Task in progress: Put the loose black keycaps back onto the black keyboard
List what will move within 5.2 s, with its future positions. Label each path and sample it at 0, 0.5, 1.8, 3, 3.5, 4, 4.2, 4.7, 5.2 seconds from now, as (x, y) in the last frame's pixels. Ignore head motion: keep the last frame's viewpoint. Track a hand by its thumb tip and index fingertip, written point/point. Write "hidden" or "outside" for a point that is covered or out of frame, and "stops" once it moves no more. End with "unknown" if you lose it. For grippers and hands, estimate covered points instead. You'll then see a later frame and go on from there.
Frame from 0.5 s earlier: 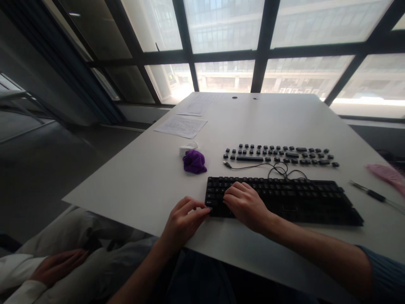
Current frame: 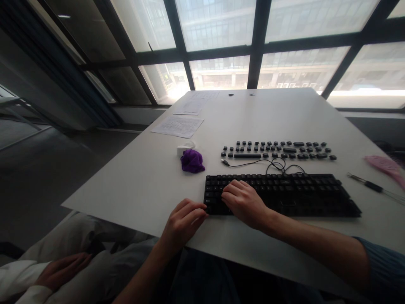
left hand: (203, 214)/(206, 215) (203, 211)/(207, 211) (204, 210)/(208, 207) (204, 209)/(207, 208) (204, 209)/(207, 207) (199, 202)/(203, 196) (203, 186)/(208, 184) (222, 156)/(223, 157) (214, 150)/(216, 149)
right hand: (224, 198)/(225, 202) (225, 197)/(226, 202) (226, 197)/(226, 202) (225, 196)/(226, 202) (227, 196)/(227, 203) (225, 193)/(223, 199) (225, 196)/(223, 202) (226, 195)/(224, 203) (228, 185)/(227, 193)

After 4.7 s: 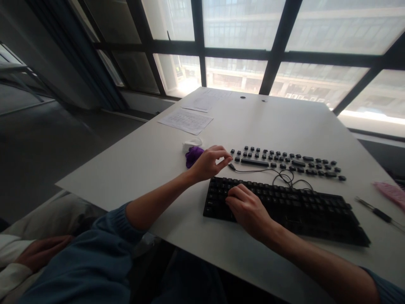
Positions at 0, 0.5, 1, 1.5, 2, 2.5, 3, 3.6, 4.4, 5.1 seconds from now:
black keycap: (246, 148) (246, 148) (246, 146) (247, 144) (233, 183) (236, 200) stops
black keycap: (252, 149) (252, 149) (253, 147) (253, 144) (247, 195) (240, 200) stops
left hand: (232, 159)/(232, 160) (225, 151)/(226, 150) (245, 146)/(248, 144) (246, 145)/(249, 146) (235, 183)/(236, 182) (235, 201)/(236, 201) stops
right hand: (230, 200)/(228, 208) (236, 190)/(234, 199) (256, 146)/(254, 146) (255, 144)/(252, 145) (249, 197)/(248, 201) (242, 204)/(241, 208) stops

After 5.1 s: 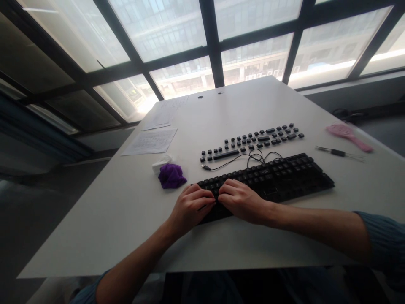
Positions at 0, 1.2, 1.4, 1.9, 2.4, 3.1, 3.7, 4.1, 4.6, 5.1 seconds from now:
left hand: (214, 202)/(215, 203) (213, 200)/(215, 201) (213, 201)/(215, 201) (213, 201)/(214, 202) (213, 200)/(215, 202) (213, 200)/(215, 201) (214, 201)/(215, 201) (214, 201)/(215, 202) (214, 201)/(215, 201) (196, 180)/(200, 176)
right hand: (221, 200)/(224, 205) (221, 199)/(224, 204) (221, 200)/(224, 207) (220, 200)/(223, 208) (220, 200)/(225, 208) (220, 199)/(224, 207) (220, 201)/(224, 209) (220, 200)/(220, 207) (219, 198)/(221, 204) (233, 165)/(231, 172)

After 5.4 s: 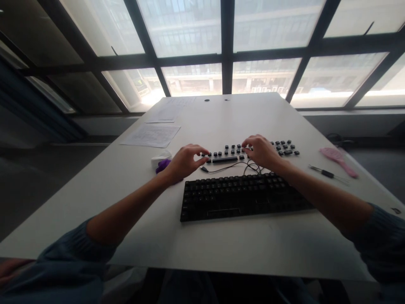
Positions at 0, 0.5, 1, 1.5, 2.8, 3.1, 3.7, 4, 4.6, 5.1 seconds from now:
black keycap: (227, 147) (225, 145) (221, 151) (220, 197) stops
black keycap: (233, 146) (232, 145) (231, 141) (225, 197) (224, 198) (223, 197) (223, 197) (223, 196) (223, 196) (227, 192)
left hand: (208, 159)/(210, 156) (225, 148)/(228, 147) (219, 154)/(219, 152) (218, 198)/(219, 199) stops
right hand: (244, 148)/(242, 149) (233, 145)/(231, 144) (232, 143)/(231, 143) (227, 200)/(226, 205) (227, 198)/(225, 205) (227, 198)/(226, 205) (228, 197)/(227, 205) (227, 197)/(227, 205) (227, 196)/(226, 201) (229, 191)/(229, 197)

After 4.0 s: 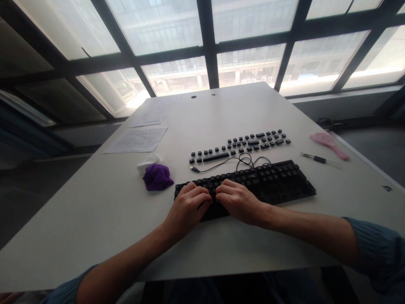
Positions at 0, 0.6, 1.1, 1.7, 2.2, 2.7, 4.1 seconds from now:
black keycap: (229, 141) (229, 141) (229, 141) (229, 141) (229, 141) (229, 141) (225, 196)
black keycap: (235, 139) (235, 139) (235, 139) (235, 139) (235, 139) (234, 139) (230, 195)
left hand: (211, 200)/(212, 202) (211, 199)/(211, 200) (211, 199)/(213, 200) (196, 182)/(200, 179) (225, 138)/(226, 138) (229, 141)/(232, 141) (225, 197)/(225, 199)
right hand: (220, 198)/(220, 206) (219, 196)/(219, 202) (220, 192)/(221, 197) (236, 169)/(234, 173) (244, 134)/(241, 134) (236, 137)/(234, 140) (231, 197)/(232, 200)

